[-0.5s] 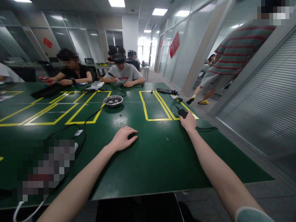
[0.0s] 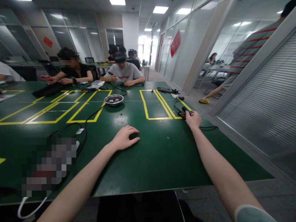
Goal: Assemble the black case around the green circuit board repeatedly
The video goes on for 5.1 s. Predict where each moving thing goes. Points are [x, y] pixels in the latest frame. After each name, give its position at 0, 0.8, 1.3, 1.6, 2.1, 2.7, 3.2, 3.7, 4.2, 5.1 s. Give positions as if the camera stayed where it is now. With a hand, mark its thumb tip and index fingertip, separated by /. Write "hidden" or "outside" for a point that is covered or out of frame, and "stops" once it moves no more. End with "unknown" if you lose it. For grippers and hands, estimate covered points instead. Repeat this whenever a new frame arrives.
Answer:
green circuit board with black power cord: [185, 114] [186, 114] [183, 114] [166, 119] [143, 138] [143, 134] [141, 136] stops
black case top half: [185, 110] [184, 112] [181, 111] [161, 115] [132, 137] [134, 131] [138, 129] stops
black case bottom half: [183, 116] [183, 116] [180, 118] [164, 123] [141, 140] stops
left hand: [139, 138]/[140, 134] [141, 141]/[140, 135] [141, 141]/[140, 136] [141, 141]/[140, 134] [135, 143]/[139, 134] [132, 130]/[135, 130] [132, 139]/[129, 141] [132, 137]/[126, 138] [113, 127]/[100, 122] [135, 139]/[135, 133]
right hand: [186, 112]/[189, 112] [182, 113]/[186, 111] [179, 116]/[183, 112] [164, 121]/[163, 115] [141, 143]/[135, 136] [142, 139]/[137, 132] [141, 141]/[138, 135] [138, 142]/[138, 135] [139, 142]/[138, 135] [144, 138]/[139, 132]

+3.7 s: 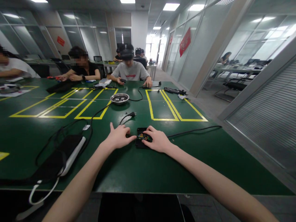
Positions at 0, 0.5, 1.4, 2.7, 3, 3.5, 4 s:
left hand: [136, 136]/[129, 136] [117, 125]/[106, 119] [139, 138]/[139, 133] [139, 136]/[134, 139] [140, 135]/[135, 137] [138, 139]/[136, 136] [136, 138]/[135, 137]
right hand: [142, 141]/[142, 135] [142, 141]/[142, 135] [148, 138]/[144, 132] [151, 136]/[153, 139] [151, 135]/[153, 139] [150, 139]/[150, 135] [150, 135]/[149, 136]

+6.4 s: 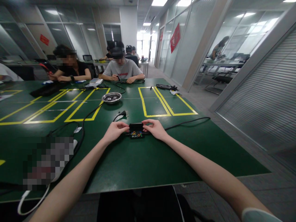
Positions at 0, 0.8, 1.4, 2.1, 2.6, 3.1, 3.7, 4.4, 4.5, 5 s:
green circuit board with black power cord: [136, 134] [136, 134] [136, 135] [139, 133] [140, 132] [140, 132] [142, 131] [141, 134] [143, 132] [181, 105]
black case top half: [136, 127] [135, 129] [136, 132] [139, 131] [140, 130] [140, 130] [142, 129] [141, 133] [143, 131] [181, 104]
black case bottom half: [137, 137] [137, 137] [136, 137] [139, 135] [140, 133] [140, 134] [142, 133] [141, 136] [143, 134] [180, 107]
left hand: [130, 128]/[129, 128] [128, 129]/[128, 130] [133, 133]/[132, 130] [136, 137]/[133, 134] [137, 135]/[137, 131] [138, 136]/[138, 131] [139, 135]/[141, 128] [140, 137]/[142, 131] [139, 134]/[142, 126] [137, 133]/[141, 127]
right hand: [141, 127]/[141, 124] [141, 128]/[141, 128] [142, 137]/[139, 132] [143, 138]/[139, 129] [142, 137]/[139, 130] [141, 135]/[138, 128] [141, 134]/[141, 128] [143, 137]/[142, 131] [144, 134]/[144, 129] [178, 107]/[181, 105]

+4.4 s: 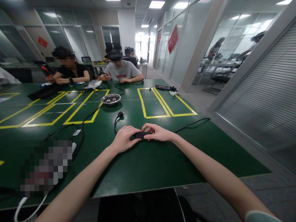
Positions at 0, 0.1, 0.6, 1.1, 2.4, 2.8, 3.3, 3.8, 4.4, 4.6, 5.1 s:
green circuit board with black power cord: [142, 136] [143, 133] [180, 106] [188, 110] [187, 111] [184, 113] [141, 138] [139, 139] stops
black case top half: [142, 134] [143, 132] [180, 105] [188, 109] [184, 108] [179, 111] [132, 136] [132, 139] [132, 138] [134, 135] [137, 129]
black case bottom half: [142, 138] [143, 135] [179, 107] [187, 112] [183, 113] [182, 115] [140, 143] [140, 146] stops
left hand: [141, 138]/[142, 132] [139, 136]/[142, 127] [137, 134]/[141, 129] [137, 136]/[140, 131] [137, 138]/[140, 135] [138, 138]/[140, 136] [138, 140]/[137, 135] [136, 145]/[138, 137] [138, 149]/[141, 132] [138, 150]/[141, 132] [139, 144]/[138, 135]
right hand: [143, 139]/[142, 133] [145, 136]/[144, 130] [177, 107]/[181, 105] [184, 111]/[190, 109] [187, 110]/[189, 108] [180, 114]/[183, 111] [141, 143]/[136, 137] [140, 143]/[137, 138] [139, 141]/[137, 137] [139, 140]/[137, 137] [145, 136]/[146, 135]

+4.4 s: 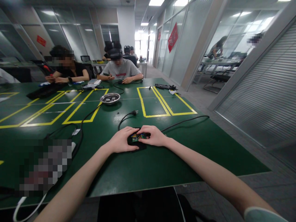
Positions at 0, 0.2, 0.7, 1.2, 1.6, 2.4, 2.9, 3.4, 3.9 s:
black case top half: [131, 137] [133, 134] [136, 129] stops
left hand: [137, 148]/[141, 131] [137, 149]/[140, 131] [139, 143]/[137, 134] [140, 142]/[137, 133] [140, 142]/[138, 132] [140, 142]/[138, 131] [130, 135]/[130, 133] [129, 135]/[128, 135] [129, 144]/[127, 142]
right hand: [139, 140]/[136, 136] [139, 140]/[137, 136] [144, 135]/[145, 135] [143, 134]/[145, 136] [142, 134]/[145, 136] [142, 133]/[145, 135] [143, 134]/[145, 135] [144, 134]/[144, 134] [146, 141]/[147, 141]

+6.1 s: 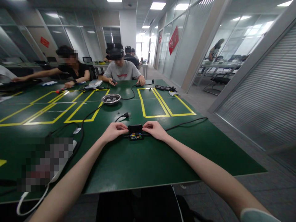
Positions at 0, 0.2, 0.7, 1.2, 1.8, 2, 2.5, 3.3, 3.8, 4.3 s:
green circuit board with black power cord: [136, 136] [136, 136] [136, 136] [136, 136] [138, 135] [138, 135] [140, 133] [142, 134] [139, 132] [141, 135]
black case top half: [135, 129] [135, 130] [136, 134] [136, 134] [138, 133] [138, 133] [139, 132] [142, 132] [138, 131] [141, 134]
black case bottom half: [136, 139] [136, 139] [136, 139] [136, 138] [138, 137] [138, 137] [140, 135] [142, 136] [139, 134] [141, 137]
left hand: [130, 132]/[127, 130] [130, 132]/[126, 131] [128, 133]/[127, 135] [132, 134]/[129, 135] [138, 140]/[130, 139] [139, 140]/[131, 137] [138, 136]/[139, 131] [141, 138]/[141, 131] [138, 136]/[136, 132] [136, 136]/[140, 132]
right hand: [141, 130]/[142, 130] [141, 130]/[142, 130] [144, 132]/[143, 134] [140, 136]/[142, 133] [141, 140]/[141, 134] [142, 140]/[141, 133] [139, 136]/[139, 132] [141, 129]/[144, 130] [140, 136]/[139, 131] [143, 138]/[143, 133]

